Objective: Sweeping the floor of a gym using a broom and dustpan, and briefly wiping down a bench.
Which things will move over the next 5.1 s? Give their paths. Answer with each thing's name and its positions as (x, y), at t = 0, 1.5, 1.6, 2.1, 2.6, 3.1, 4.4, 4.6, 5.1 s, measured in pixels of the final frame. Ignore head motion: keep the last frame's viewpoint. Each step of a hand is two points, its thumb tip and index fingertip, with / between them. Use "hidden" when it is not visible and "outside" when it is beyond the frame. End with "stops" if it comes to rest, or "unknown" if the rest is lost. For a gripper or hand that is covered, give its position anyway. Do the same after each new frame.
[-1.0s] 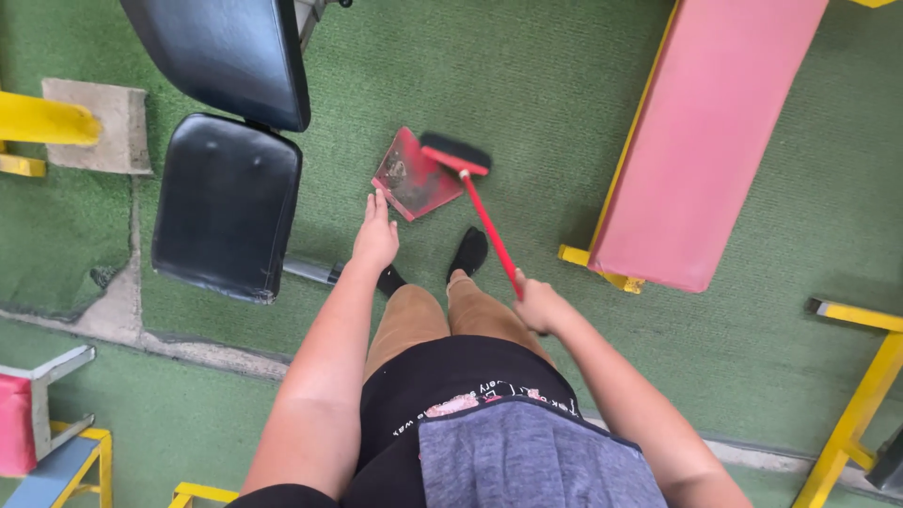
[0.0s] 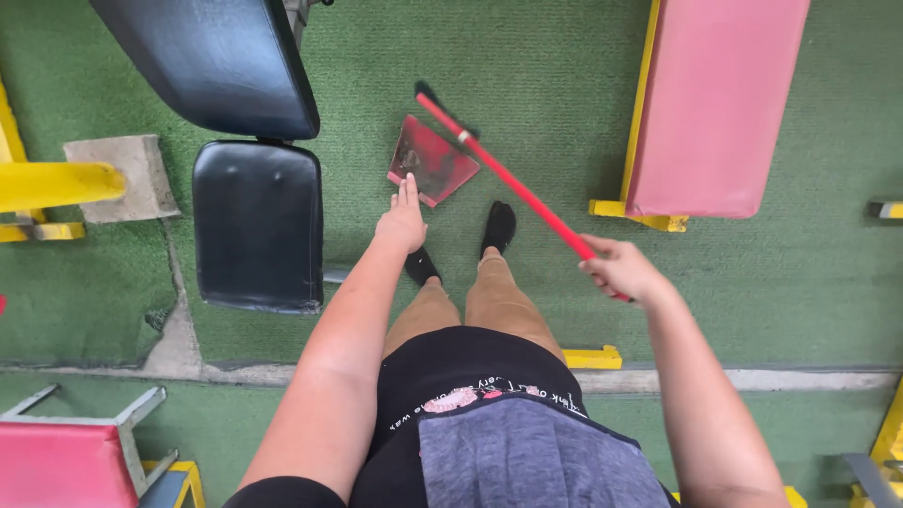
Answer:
red broom with black bristles: (508, 178) (603, 26) outside (628, 21) outside outside outside outside outside
red long-handled dustpan: (429, 164) (484, 98) (503, 81) (569, 6) outside outside outside outside outside
left hand: (424, 227)/(406, 174) (449, 126)/(450, 118) (463, 110)/(464, 104) (535, 49)/(536, 44) (550, 45)/(550, 33) outside outside outside outside
right hand: (580, 269)/(576, 235) (648, 119)/(638, 99) (686, 88)/(675, 69) (640, 122)/(645, 93) (693, 95)/(694, 73) (638, 102)/(632, 84) outside outside outside

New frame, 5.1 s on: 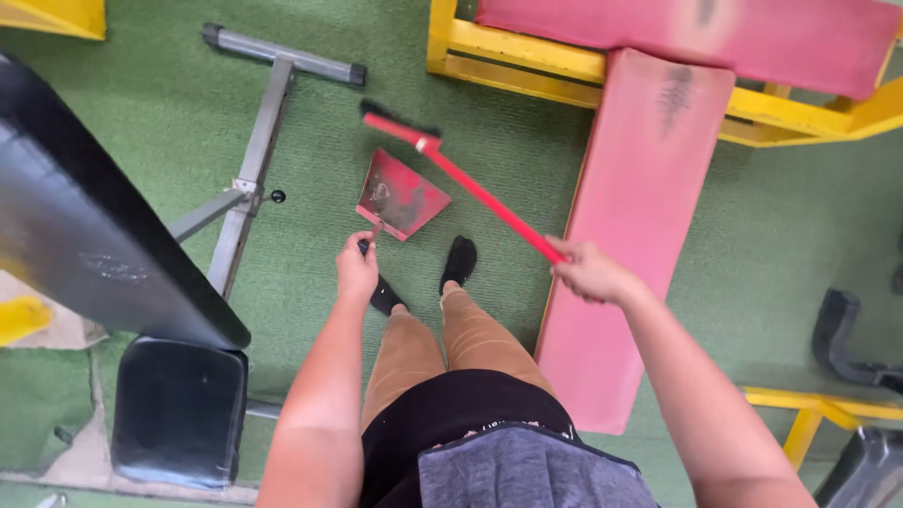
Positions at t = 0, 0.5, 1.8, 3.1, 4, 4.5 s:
red broom with black bristles: (473, 186) (429, 208) (389, 236) (335, 401) (372, 423) (500, 378)
red long-handled dustpan: (398, 196) (356, 203) (325, 293) (288, 379) (338, 356) (346, 392)
left hand: (370, 242)/(367, 234) (351, 252)/(345, 246) (316, 351)/(311, 346) (294, 411)/(289, 404) (336, 397)/(335, 386) (323, 444)/(318, 438)
right hand: (551, 271)/(540, 236) (509, 272)/(494, 240) (446, 301)/(441, 275) (414, 439)/(400, 406) (443, 477)/(433, 441) (554, 448)/(544, 413)

